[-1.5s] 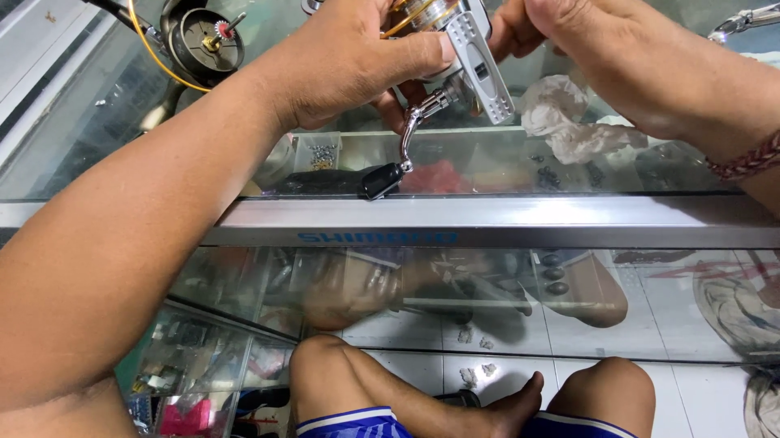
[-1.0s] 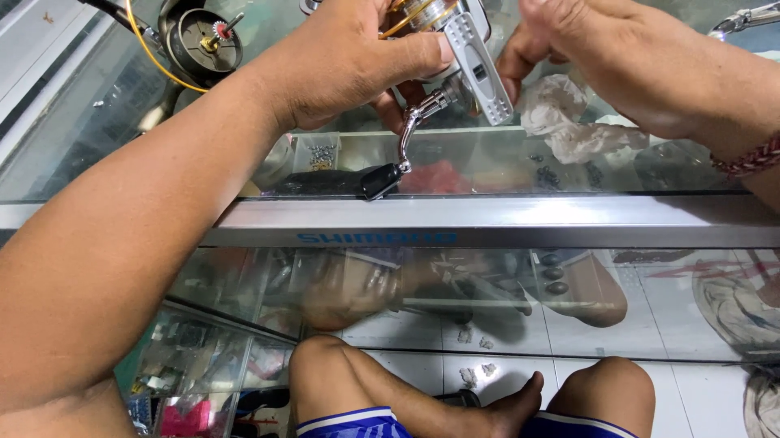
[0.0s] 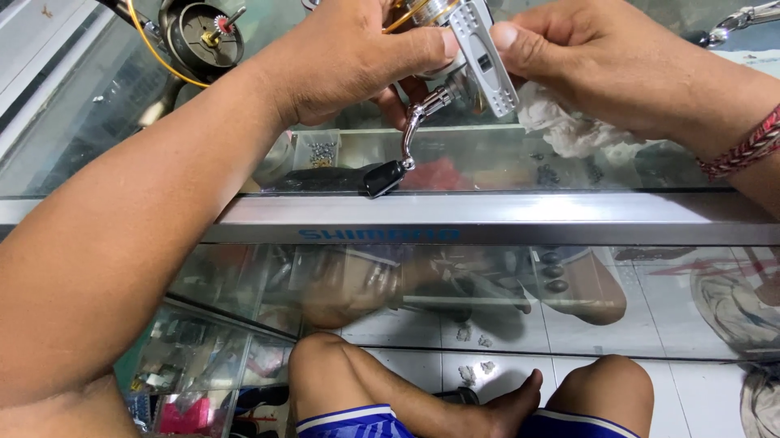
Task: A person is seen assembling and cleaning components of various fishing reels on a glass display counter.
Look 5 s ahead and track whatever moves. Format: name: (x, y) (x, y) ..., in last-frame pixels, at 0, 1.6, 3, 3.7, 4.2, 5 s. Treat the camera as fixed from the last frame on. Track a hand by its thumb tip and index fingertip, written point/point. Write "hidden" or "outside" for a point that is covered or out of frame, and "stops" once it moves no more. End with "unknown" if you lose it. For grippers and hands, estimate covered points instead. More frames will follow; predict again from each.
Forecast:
silver spinning reel with gold bail: (451, 39) outside hidden (500, 15) (496, 18) (498, 24)
right hand: (489, 49)/(493, 92) (492, 57)/(483, 68) unknown

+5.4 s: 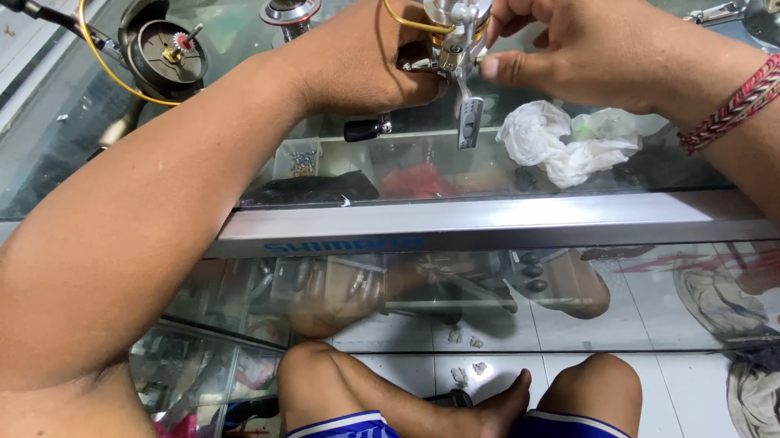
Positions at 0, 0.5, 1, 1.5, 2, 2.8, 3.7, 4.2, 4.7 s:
left hand: (441, 85)/(463, 63) (441, 84)/(460, 68) (442, 85)/(460, 66) (445, 85)/(459, 72) (438, 85)/(454, 71) (446, 87)/(454, 68) (443, 87)/(453, 67) (444, 85)/(446, 71) (446, 85)/(447, 71)
right hand: (484, 72)/(482, 52) (485, 69)/(489, 64) (487, 64)/(493, 62) (486, 76)/(486, 57) (486, 72)/(490, 54) (490, 77)/(491, 49) (486, 76)/(494, 62) (484, 67)/(489, 60) (488, 74)/(491, 48)

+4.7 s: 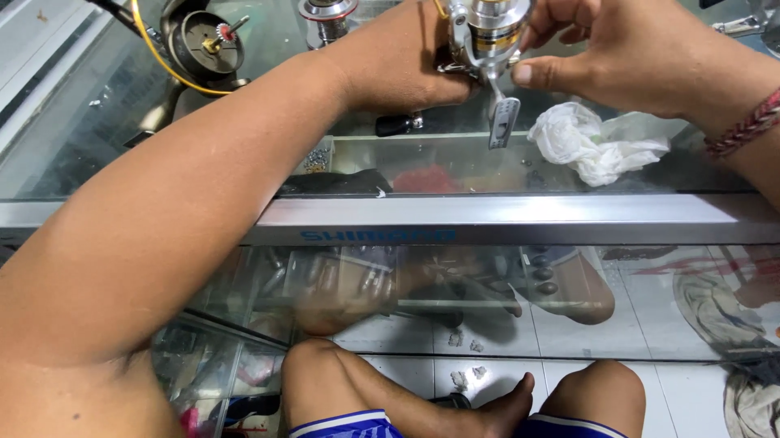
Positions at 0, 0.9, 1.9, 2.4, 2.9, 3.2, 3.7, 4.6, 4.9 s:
silver spinning reel with gold bail: (492, 36) (493, 37) (496, 36) (493, 38) (492, 38) (496, 40) (494, 37) outside outside
left hand: (474, 88)/(475, 74) (472, 85)/(465, 73) (474, 85)/(471, 76) (471, 85)/(463, 76) (470, 85)/(470, 73) (475, 87)/(472, 75) (471, 89)/(466, 79) (479, 46)/(478, 30) (473, 38)/(469, 24)
right hand: (514, 78)/(519, 54) (508, 66)/(518, 67) (517, 71)/(520, 68) (516, 64)/(540, 77) (512, 61)/(525, 87) (516, 73)/(537, 68) (508, 68)/(519, 79) (555, 13)/(546, 9) (520, 77)/(487, 42)

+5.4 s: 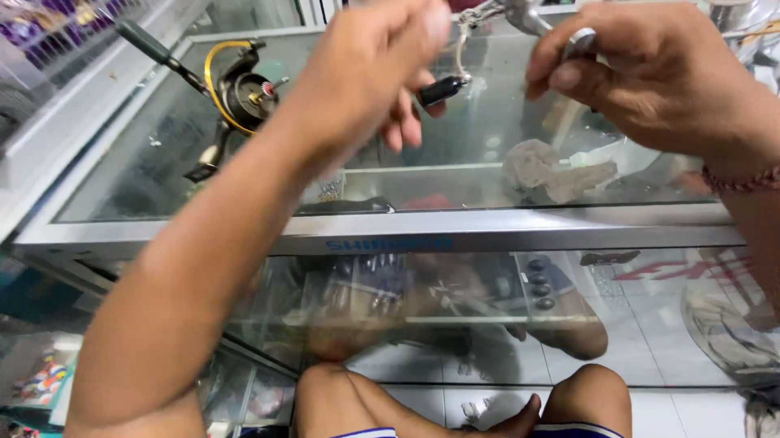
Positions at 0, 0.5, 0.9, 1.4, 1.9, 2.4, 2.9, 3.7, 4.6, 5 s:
silver spinning reel with gold bail: (522, 15) (631, 153) (695, 148) (605, 73) (623, 19) (597, 32) (590, 40) (605, 39) stops
crumpled white tissue: (551, 174) (551, 174) (551, 174) (551, 174) (551, 174) (551, 174) (551, 174) (486, 129) (470, 130) (493, 123)
left hand: (448, 39)/(449, 38) (455, 130)/(464, 111) (533, 287)/(496, 278) (476, 108)/(464, 104) (379, 159)/(385, 135) (376, 135)/(378, 114) (340, 108)/(341, 85) (362, 87)/(368, 66) unknown
right hand: (547, 80)/(533, 86) (720, 343)/(688, 339) (687, 291)/(716, 319) (611, 186)/(587, 171) (606, 41)/(607, 46) (587, 77)/(602, 72) (577, 73)/(605, 43) (496, 140)/(496, 135) (464, 131)/(479, 127) (465, 147)/(474, 131)

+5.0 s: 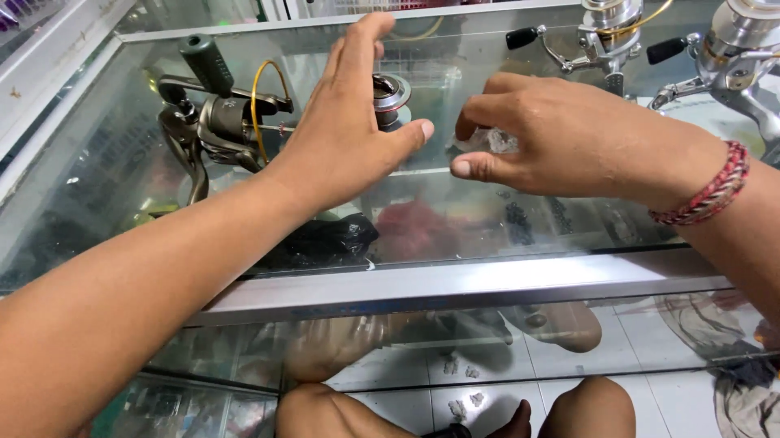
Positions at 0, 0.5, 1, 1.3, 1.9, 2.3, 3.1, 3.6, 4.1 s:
silver and red reel spool: (389, 102) (408, 110) (428, 131) (426, 121) (427, 124) (427, 126) (426, 112) (431, 107) (446, 132)
black drag knob: (384, 85) (407, 106) (439, 130) (434, 121) (438, 126) (439, 130) (469, 145) (458, 148) (458, 148)
crumpled white tissue: (490, 142) (479, 172) (479, 172) (479, 172) (479, 172) (479, 172) (479, 172) (482, 176) (462, 93)
left hand: (428, 125)/(401, 29) (417, 128)/(417, 85) (433, 142)/(430, 127) (430, 145)/(433, 125) (432, 138)/(423, 130) (430, 144)/(424, 136) (431, 134)/(447, 115) (436, 134)/(444, 115) (448, 150)/(459, 129)
right hand: (457, 171)/(464, 148) (465, 159)/(465, 149) (464, 117)/(456, 116) (456, 114)/(454, 109) (457, 128)/(454, 114) (464, 125)/(454, 120) (504, 137)/(481, 133) (479, 188)/(471, 168) (472, 93)/(480, 102)

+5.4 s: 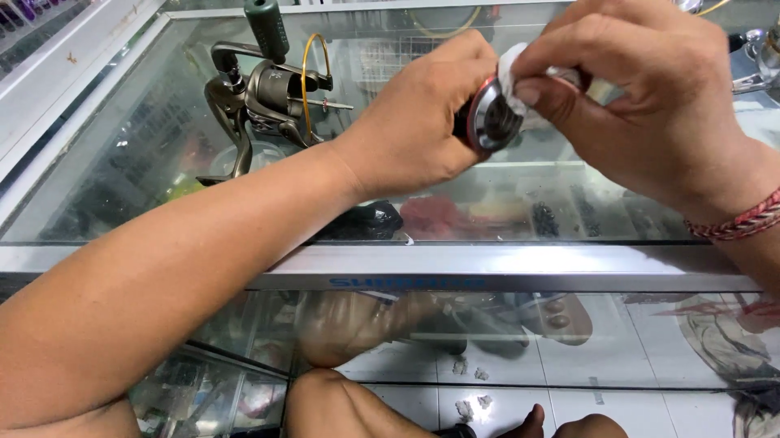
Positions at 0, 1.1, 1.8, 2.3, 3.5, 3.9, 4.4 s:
silver and red reel spool: (490, 117) (477, 113) hidden hidden (453, 94) (456, 107) (454, 105)
crumpled white tissue: (517, 75) (548, 55) (475, 121) hidden (555, 22) (546, 46) (551, 81)
left hand: (496, 133)/(491, 119) (517, 141)/(487, 112) (499, 141)/(493, 95) unknown
right hand: (511, 75)/(521, 80) (565, 49)/(554, 55) (505, 118)/(480, 139) unknown

